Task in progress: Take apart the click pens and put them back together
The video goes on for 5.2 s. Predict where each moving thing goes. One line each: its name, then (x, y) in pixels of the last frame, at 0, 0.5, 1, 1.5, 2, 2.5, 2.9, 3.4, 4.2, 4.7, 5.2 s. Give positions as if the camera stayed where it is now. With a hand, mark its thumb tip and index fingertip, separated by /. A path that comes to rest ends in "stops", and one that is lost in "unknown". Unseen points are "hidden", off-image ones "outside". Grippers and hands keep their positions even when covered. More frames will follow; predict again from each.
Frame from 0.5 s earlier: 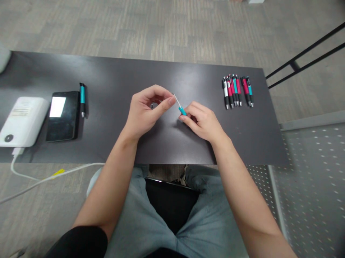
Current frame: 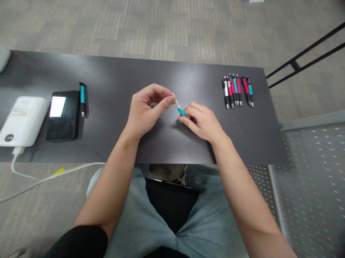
small metal spring: hidden hidden hidden hidden (162, 96) (167, 99) (169, 103) (170, 103) (174, 99) stops
black pen grip: (158, 108) (158, 108) (158, 108) (158, 108) (158, 108) (158, 108) hidden hidden (158, 102) (160, 95) (156, 88)
left hand: (182, 97)/(167, 98) (186, 103)/(175, 107) (170, 112)/(164, 106) (169, 110)/(163, 108) (164, 92)/(154, 92) (170, 104)/(155, 96) (174, 102)/(163, 102) (175, 101)/(163, 94) (163, 107)/(160, 100) (170, 98)/(160, 91) (160, 88)/(159, 88)
right hand: (175, 117)/(180, 122) (176, 117)/(181, 122) (178, 115)/(182, 119) (179, 117)/(182, 119) (178, 119)/(182, 121) (177, 119)/(183, 122) (177, 119)/(184, 122) (177, 119)/(183, 122) (178, 117)/(184, 121) (178, 117)/(186, 121) (178, 117)/(188, 121)

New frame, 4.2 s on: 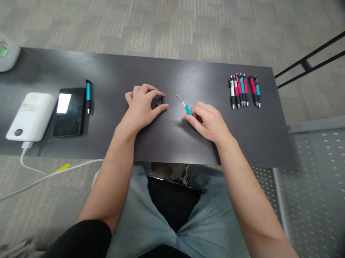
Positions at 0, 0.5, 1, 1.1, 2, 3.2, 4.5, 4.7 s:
black pen grip: (163, 100) (165, 93) (162, 87) (157, 92) (165, 92) (160, 93) (176, 104) (176, 104)
left hand: (167, 106)/(165, 98) (175, 97)/(165, 90) (166, 86)/(164, 86) (159, 81)/(157, 82) (163, 83)/(155, 84) (177, 106)/(159, 91) (186, 114)/(172, 100) (187, 115)/(172, 101)
right hand: (183, 116)/(188, 121) (182, 117)/(191, 120) (182, 117)/(192, 120) (182, 118)/(192, 121) (182, 118)/(189, 122) (182, 118)/(187, 121) (190, 110)/(183, 110) (187, 113)/(187, 109)

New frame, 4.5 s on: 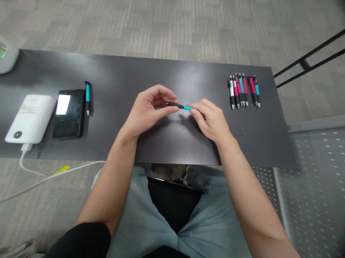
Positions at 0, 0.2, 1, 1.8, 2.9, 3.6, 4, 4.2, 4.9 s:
teal pen barrel: (189, 108) (191, 110) (190, 111) (189, 110) (190, 109) (198, 108) (195, 109) stops
black pen grip: (175, 105) (176, 105) (177, 106) (182, 108) (182, 106) (186, 102) (184, 104) stops
silver pen tip: hidden hidden hidden hidden hidden hidden hidden (166, 97) (175, 103)
left hand: (186, 115)/(171, 101) (187, 116)/(172, 101) (188, 116)/(174, 102) (190, 112)/(176, 109) (188, 110)/(177, 107) (173, 108)/(161, 93) (163, 108)/(158, 105) (171, 100)/(163, 99) (185, 106)/(172, 104)
right hand: (189, 111)/(183, 110) (186, 114)/(186, 109) (187, 113)/(185, 115) (187, 112)/(185, 115) (188, 112)/(186, 114) (191, 110)/(190, 109) (189, 110)/(187, 111) stops

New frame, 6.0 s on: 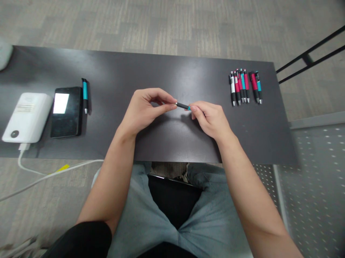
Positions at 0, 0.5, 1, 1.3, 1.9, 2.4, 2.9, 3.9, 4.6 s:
teal pen barrel: (190, 108) (194, 108) (194, 107) (191, 107) (194, 108) (191, 108) (197, 99) (217, 96) (269, 86)
black pen grip: (183, 106) (183, 105) (183, 105) (183, 105) (182, 106) (183, 106) (181, 101) (202, 108) (266, 98)
silver pen tip: (176, 104) (176, 103) (177, 103) (177, 103) hidden hidden (175, 101) (194, 115) (266, 105)
left hand: (180, 107)/(174, 105) (185, 100)/(173, 105) (185, 101)/(174, 108) (184, 102)/(176, 107) (188, 101)/(172, 111) (177, 103)/(172, 110) (174, 103)/(172, 105) stops
right hand: (188, 109)/(185, 113) (187, 110)/(187, 110) (186, 109)/(186, 110) (187, 108)/(187, 112) (186, 109)/(187, 111) (186, 108)/(186, 112) (202, 97)/(211, 92) (226, 86)/(231, 71) (265, 76)/(267, 77)

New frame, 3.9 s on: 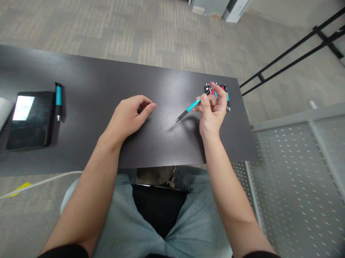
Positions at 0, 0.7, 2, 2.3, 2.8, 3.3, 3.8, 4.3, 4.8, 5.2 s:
teal pen barrel: (194, 105) (234, 97) (228, 94) stops
black pen grip: (183, 115) (234, 106) (230, 104) stops
silver pen tip: (176, 121) (234, 112) (231, 109) stops
teal click pen: (59, 101) (59, 101) (59, 101) (59, 101) (84, 97) (121, 102) (182, 112) (179, 115) (176, 110) (181, 112)
silver pen tip: (58, 118) hidden hidden hidden hidden hidden hidden (167, 99) (161, 97) (166, 107)
left hand: (154, 106)/(151, 110) (155, 107)/(153, 111) (103, 103)/(80, 96) (107, 108)/(94, 94) (93, 106)/(82, 99) (113, 105)/(117, 108) (173, 111)/(174, 110) (168, 94)/(174, 95) (159, 89)/(165, 95) (170, 103)/(163, 112)
right hand: (200, 97)/(204, 84) (231, 89)/(232, 90) (213, 126)/(218, 128) (210, 127)/(216, 128) (213, 125)/(216, 126) (209, 125)/(212, 126) (181, 111)/(179, 106) (178, 111)/(176, 126) (172, 111)/(172, 117) (182, 110)/(180, 115)

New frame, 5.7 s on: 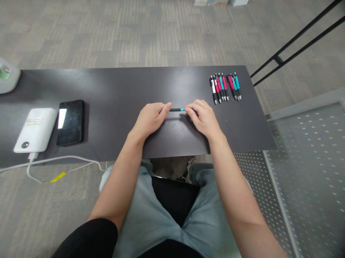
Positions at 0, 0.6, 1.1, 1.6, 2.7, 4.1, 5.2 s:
silver pen tip: (170, 109) (165, 105) (163, 108) (149, 107) hidden hidden hidden
left hand: (172, 101)/(161, 119) (166, 105)/(162, 112) (162, 112)/(165, 109) (150, 109)/(151, 107) (180, 103)/(181, 101) (169, 108)/(169, 107) (167, 105)/(165, 107)

